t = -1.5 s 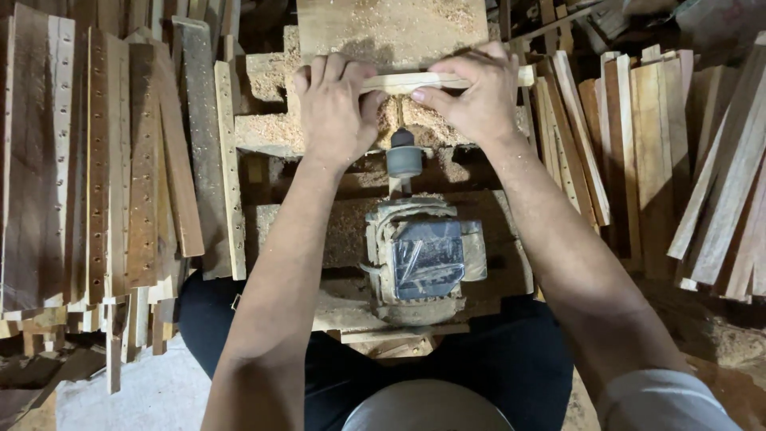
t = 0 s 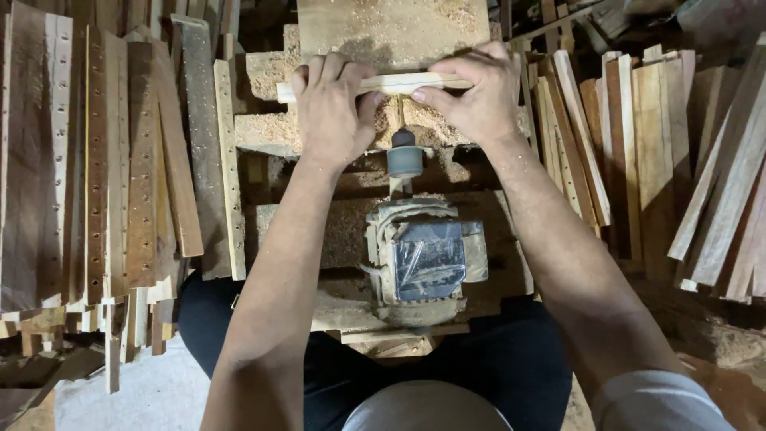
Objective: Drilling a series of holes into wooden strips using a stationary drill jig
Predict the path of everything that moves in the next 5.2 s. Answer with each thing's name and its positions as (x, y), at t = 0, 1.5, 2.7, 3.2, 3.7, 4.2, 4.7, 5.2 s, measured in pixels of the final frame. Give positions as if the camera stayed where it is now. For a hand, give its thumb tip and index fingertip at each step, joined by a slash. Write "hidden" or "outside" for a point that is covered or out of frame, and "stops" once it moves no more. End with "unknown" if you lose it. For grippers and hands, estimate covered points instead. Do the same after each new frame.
pale wooden strip with brown drilled face: (399, 84) (375, 86) (357, 87) (356, 91) (337, 86) (334, 91) (319, 85) (313, 92)

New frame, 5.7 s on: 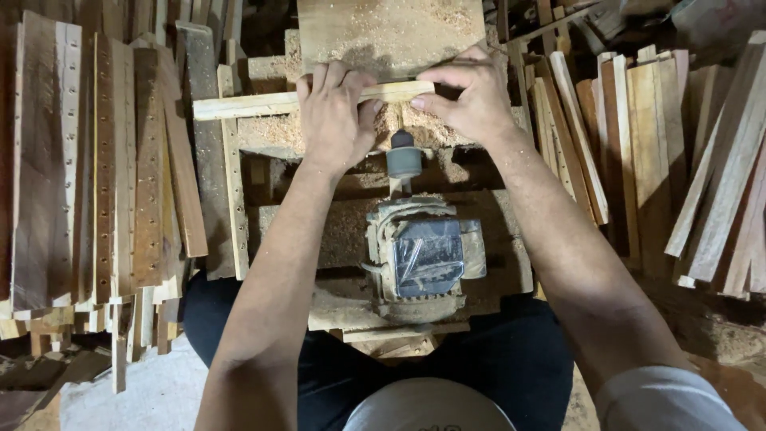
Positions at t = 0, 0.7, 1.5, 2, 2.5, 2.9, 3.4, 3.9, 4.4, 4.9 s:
pale wooden strip with brown drilled face: (314, 99) (295, 100) (293, 100) (395, 76) (454, 74) (496, 73) (497, 77) (493, 81) (472, 82) (472, 83)
left hand: (376, 102)/(372, 87) (375, 99)/(370, 81) (374, 102)/(372, 88) (311, 90)/(315, 80) (351, 95)/(363, 82) (382, 93)/(384, 79) (381, 97)/(385, 86) (380, 100)/(386, 91) (376, 98)/(373, 84) (373, 103)/(372, 86)
right hand: (416, 104)/(422, 72) (411, 98)/(411, 71) (412, 102)/(411, 75) (504, 57)/(518, 41) (435, 87)/(452, 66) (418, 93)/(437, 72) (420, 95)/(440, 76) stops

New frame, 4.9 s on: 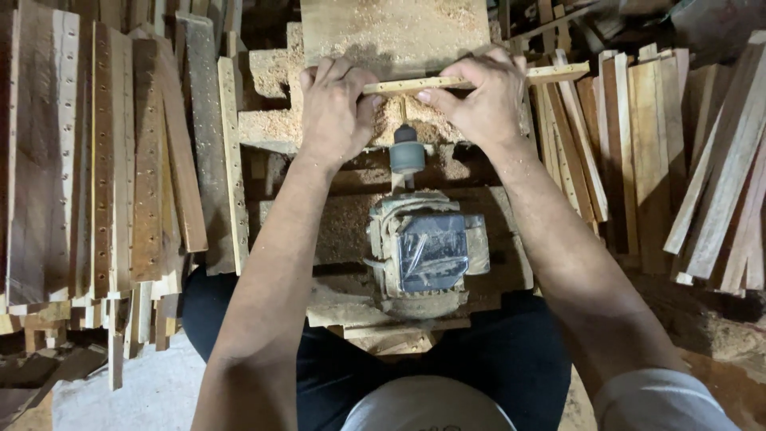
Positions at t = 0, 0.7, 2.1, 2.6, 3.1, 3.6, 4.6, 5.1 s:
pale wooden strip with brown drilled face: (474, 80) (456, 80) (437, 84) (416, 81) (416, 81) (412, 74) (400, 85) (376, 86)

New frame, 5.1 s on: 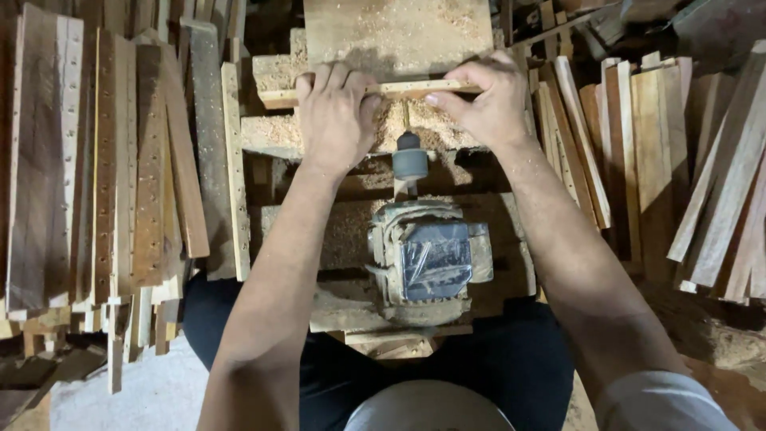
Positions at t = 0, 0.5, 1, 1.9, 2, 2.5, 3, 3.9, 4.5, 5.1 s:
pale wooden strip with brown drilled face: (378, 91) (379, 95) (357, 92) (341, 93) (339, 93) (337, 98) (318, 95) (305, 94) (300, 101) (299, 100)
right hand: (430, 95)/(447, 80) (429, 100)/(449, 84) (421, 99)/(428, 81) (421, 100)/(428, 81) (421, 101)/(428, 81) (421, 103)/(429, 85) (418, 97)/(425, 84) (426, 96)/(428, 77) (419, 98)/(423, 81) (420, 100)/(423, 85)

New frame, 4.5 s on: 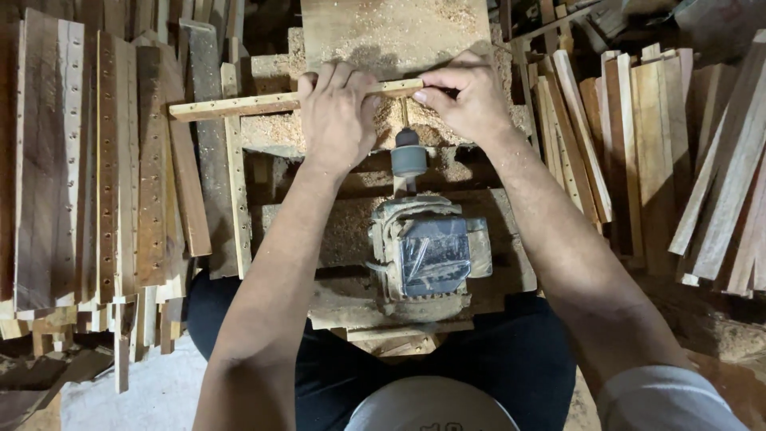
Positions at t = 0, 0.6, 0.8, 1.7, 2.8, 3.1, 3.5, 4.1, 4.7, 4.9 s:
pale wooden strip with brown drilled face: (296, 101) (295, 100) (295, 101) outside outside outside outside hidden hidden hidden
bunch of pale grey wooden strips: (731, 182) (731, 182) (731, 182) (731, 182) (731, 182) (731, 182) (731, 182) (731, 182) (758, 144) (745, 154)
left hand: (377, 95)/(374, 83) (377, 100)/(375, 90) (378, 101)/(377, 91) (223, 174)/(178, 155) outside outside outside (543, 210)/(550, 144) (683, 237)/(667, 210) (679, 244)/(689, 246)
right hand: (417, 95)/(420, 78) (417, 97)/(420, 83) (417, 99)/(422, 84) (211, 82)/(220, 72) outside outside (25, 140)/outside (551, 179)/(559, 158) (725, 207)/outside (722, 206)/(743, 207)

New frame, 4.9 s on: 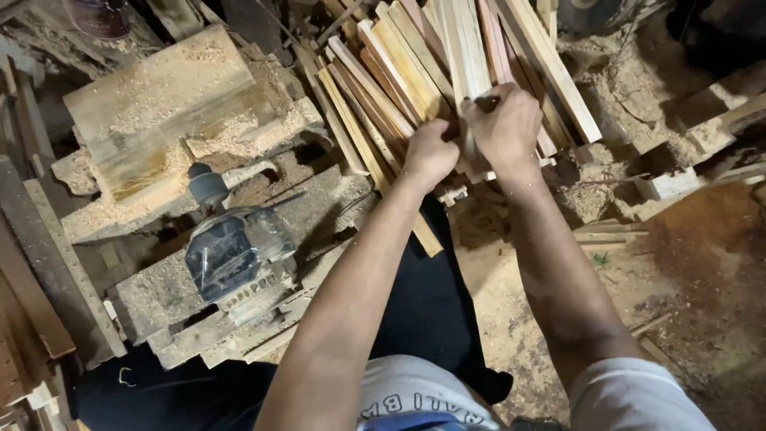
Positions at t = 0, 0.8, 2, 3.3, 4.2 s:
pinkish wooden strip: (500, 62) (498, 67) (169, 134) (235, 93) (240, 93)
bunch of pale grey wooden strips: (468, 54) (365, 103) (346, 119) stops
left hand: (456, 149)/(465, 146) (454, 139)/(444, 126) (65, 159)/(29, 135) (168, 148)/(146, 127) (167, 148)/(152, 134)
right hand: (469, 103)/(485, 97) (483, 96)/(502, 86) (239, 136)/(231, 122) (191, 132)/(180, 109) (198, 132)/(188, 108)

